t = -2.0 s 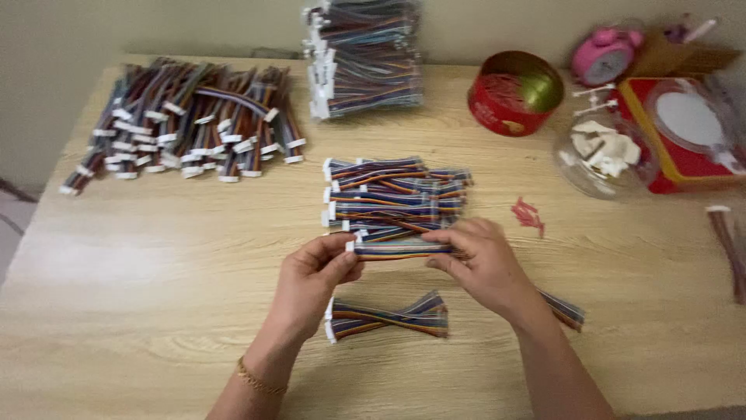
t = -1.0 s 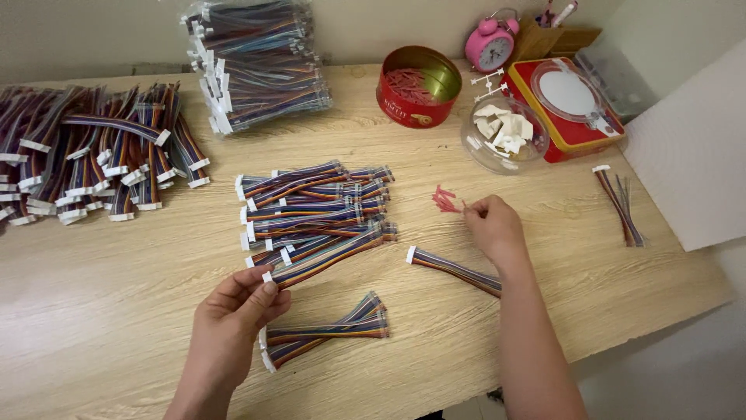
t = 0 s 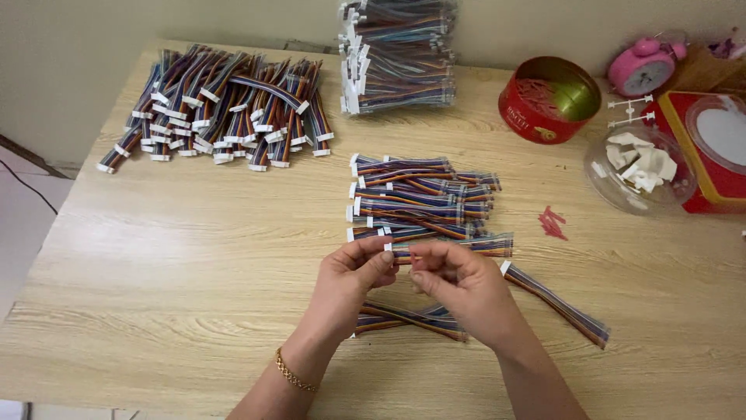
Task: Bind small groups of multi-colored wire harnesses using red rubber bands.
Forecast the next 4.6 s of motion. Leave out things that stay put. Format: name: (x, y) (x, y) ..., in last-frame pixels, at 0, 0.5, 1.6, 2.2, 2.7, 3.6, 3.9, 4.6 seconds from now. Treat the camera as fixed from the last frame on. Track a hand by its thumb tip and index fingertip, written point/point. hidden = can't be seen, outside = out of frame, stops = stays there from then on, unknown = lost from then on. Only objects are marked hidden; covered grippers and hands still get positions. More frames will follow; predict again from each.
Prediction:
multi-colored wire harness: (449, 249) (447, 249) (457, 265) (463, 264) (458, 265) (455, 266) (450, 267) (456, 265)
small red band: (415, 259) (426, 256) (401, 253) hidden hidden hidden hidden hidden
left hand: (387, 254)/(391, 242) (388, 256)/(392, 244) (395, 255)/(391, 235) (396, 259)/(392, 235) (397, 257)/(382, 229) (398, 262)/(378, 227) (397, 259)/(379, 229) (398, 262)/(388, 236)
right hand: (418, 275)/(413, 253) (438, 254)/(429, 254) (400, 273)/(408, 245) (408, 276)/(404, 249) (407, 278)/(401, 250) (405, 281)/(403, 250) (400, 276)/(404, 248) (406, 280)/(403, 254)

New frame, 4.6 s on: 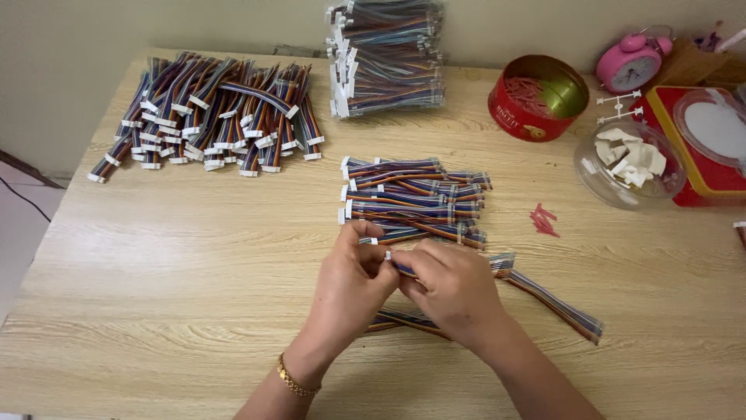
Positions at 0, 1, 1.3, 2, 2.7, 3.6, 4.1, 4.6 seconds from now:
multi-colored wire harness: (449, 264) (445, 267) (449, 267) (452, 268) (446, 240) (434, 253) (435, 264) (431, 270)
multi-colored wire harness: (550, 300) (550, 300) (550, 300) (550, 300) (539, 295) (473, 269) (468, 276) (462, 281)
small red band: hidden hidden (401, 265) (394, 255) (388, 246) (392, 269) (395, 283) (393, 292)
left hand: (391, 263)/(380, 237) (395, 259)/(384, 235) (386, 252)/(376, 232) (398, 260)/(390, 232) (382, 245)/(382, 233) (388, 269)/(391, 253) (392, 289)/(397, 274) (384, 293)/(391, 278)
right hand: (399, 281)/(396, 255) (397, 277)/(399, 248) (403, 283)/(401, 254) (401, 283)/(402, 249) (513, 285)/(519, 278) (406, 270)/(427, 274) (408, 289)/(424, 293) (407, 296)/(429, 299)

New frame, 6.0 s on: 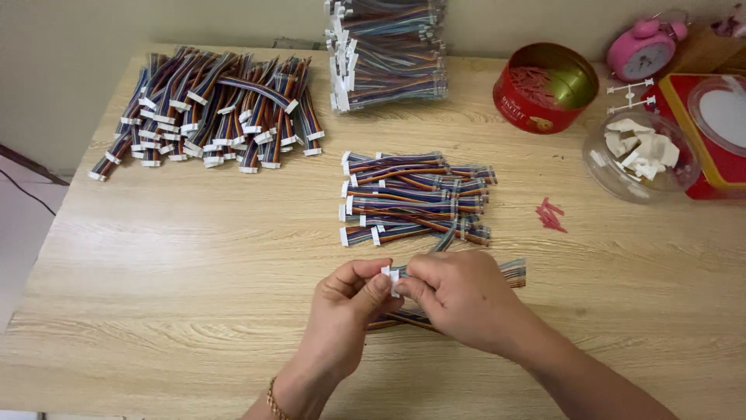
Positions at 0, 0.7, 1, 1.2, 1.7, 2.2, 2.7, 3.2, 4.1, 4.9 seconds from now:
multi-colored wire harness: (425, 259) (410, 287) (415, 308) (416, 305) (410, 305) stops
multi-colored wire harness: (459, 278) (523, 287) (554, 283) (557, 286) (556, 280) stops
multi-colored wire harness: hidden hidden hidden hidden (411, 211) (418, 222) (421, 233) (428, 239) (435, 239) (444, 259)
small red band: hidden hidden hidden hidden hidden hidden (566, 219) (575, 216) (414, 259) (385, 261)
left hand: (384, 279)/(389, 269) (354, 291)/(364, 290) (359, 298)/(360, 295) (360, 290)/(357, 289) (359, 209)/(358, 201) (364, 229)/(364, 224) (365, 259)/(366, 250) (376, 265)/(376, 256) (373, 254)/(380, 241) (385, 263)/(376, 237)
right hand: (401, 287)/(421, 292) (473, 276)/(478, 278) (501, 272)/(513, 260) (489, 271)/(504, 243) (525, 215)/(528, 208) (563, 226)/(568, 223) (571, 220)/(577, 222) (580, 219)/(576, 214) (424, 259)/(413, 254) (394, 280)/(391, 239)

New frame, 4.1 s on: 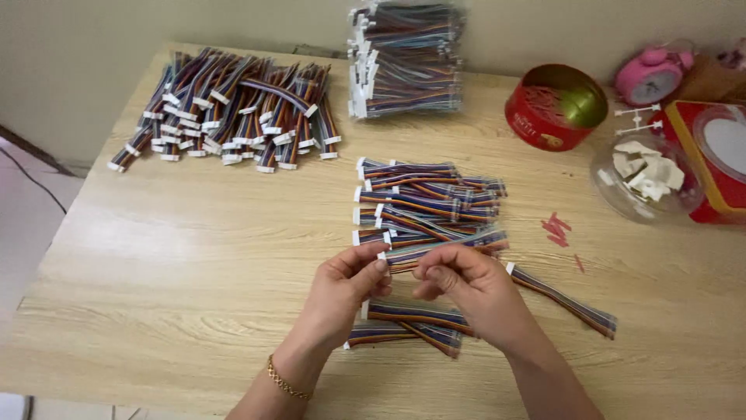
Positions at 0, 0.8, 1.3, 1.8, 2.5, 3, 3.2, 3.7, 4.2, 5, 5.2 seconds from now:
multi-colored wire harness: (563, 300) (563, 300) (563, 300) (563, 300) (563, 300) (563, 300) (563, 300) (563, 300) (548, 295) (480, 289) (477, 285)
multi-colored wire harness: (444, 252) (453, 272) (463, 278) (464, 277) (460, 280) (461, 279) (462, 279) (459, 280) (441, 251) (452, 265) (448, 266)
small red band: (423, 271) (395, 271) (402, 271) hidden hidden hidden hidden hidden (385, 255) (402, 274) (401, 276)
left hand: (382, 263)/(388, 251) (394, 273)/(386, 246) (395, 272)/(396, 259) (398, 273)/(389, 245) (400, 275)/(392, 246) (398, 273)/(384, 249) (400, 270)/(384, 244) (400, 271)/(394, 249) (376, 254)/(380, 240) (393, 275)/(400, 260) (395, 279)/(400, 265)
right hand: (433, 271)/(422, 265) (403, 291)/(402, 250) (406, 288)/(407, 259) (409, 291)/(404, 265) (408, 291)/(407, 266) (409, 292)/(402, 269) (413, 291)/(405, 263) (409, 288)/(408, 260) (524, 279)/(530, 257) (417, 283)/(430, 282) (412, 283)/(430, 285)

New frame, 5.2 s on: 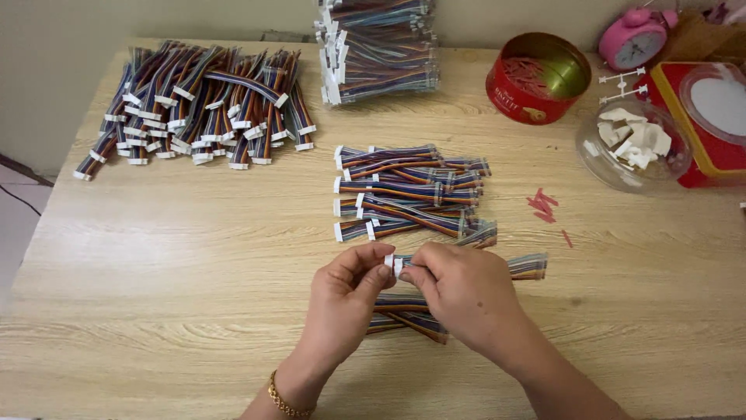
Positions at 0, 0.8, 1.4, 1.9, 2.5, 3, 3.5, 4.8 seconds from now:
multi-colored wire harness: (471, 268) (466, 271) (488, 280) (540, 287) (582, 297) stops
multi-colored wire harness: (443, 251) (441, 260) (426, 276) (408, 287) (408, 287) (408, 287) (408, 287) hidden
multi-colored wire harness: (414, 213) (414, 213) (414, 213) (416, 214) (423, 223) (428, 231) (443, 240) (460, 272)
small red band: (568, 238) (568, 238) (568, 238) (568, 238) (585, 235) (559, 223) (430, 246) (395, 258)
left hand: (387, 268)/(392, 253) (381, 269)/(386, 256) (369, 279)/(374, 262) (365, 200)/(357, 195) (368, 219)/(365, 207) (369, 245)/(371, 236) (390, 251)/(391, 239) (397, 263)/(391, 242)
right hand: (404, 271)/(422, 272) (406, 275)/(420, 274) (423, 279)/(434, 282) (503, 280)/(512, 262) (574, 241)/(586, 241) (550, 224)/(549, 227) (440, 244)/(432, 244) (403, 279)/(397, 245)

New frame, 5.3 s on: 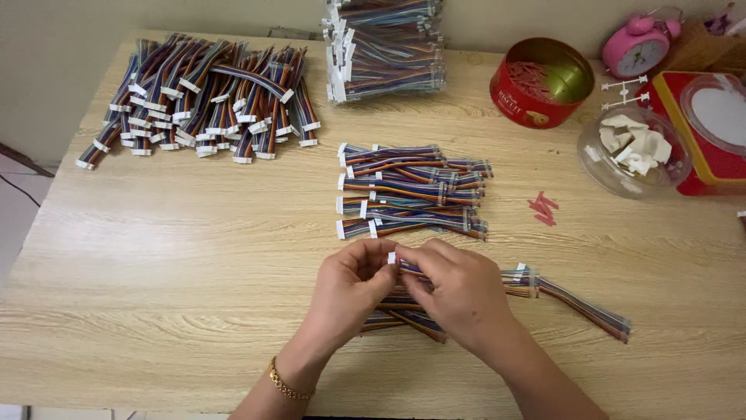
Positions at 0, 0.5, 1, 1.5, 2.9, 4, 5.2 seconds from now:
multi-colored wire harness: (577, 302) (577, 302) (577, 302) (577, 302) (508, 291) (563, 288) (587, 292)
multi-colored wire harness: (464, 274) (460, 275) (458, 272) (452, 272) (461, 254) (408, 301) (408, 301)
left hand: (393, 265)/(399, 251) (394, 261)/(379, 233) (394, 262)/(377, 238) (392, 259)/(378, 236) (384, 249)/(390, 235) (344, 275)/(339, 261) (369, 206)/(374, 197)
right hand: (404, 280)/(400, 250) (405, 285)/(394, 253) (403, 287)/(390, 256) (400, 282)/(387, 251) (452, 287)/(453, 279) (502, 275)/(509, 277) (421, 228)/(428, 198)

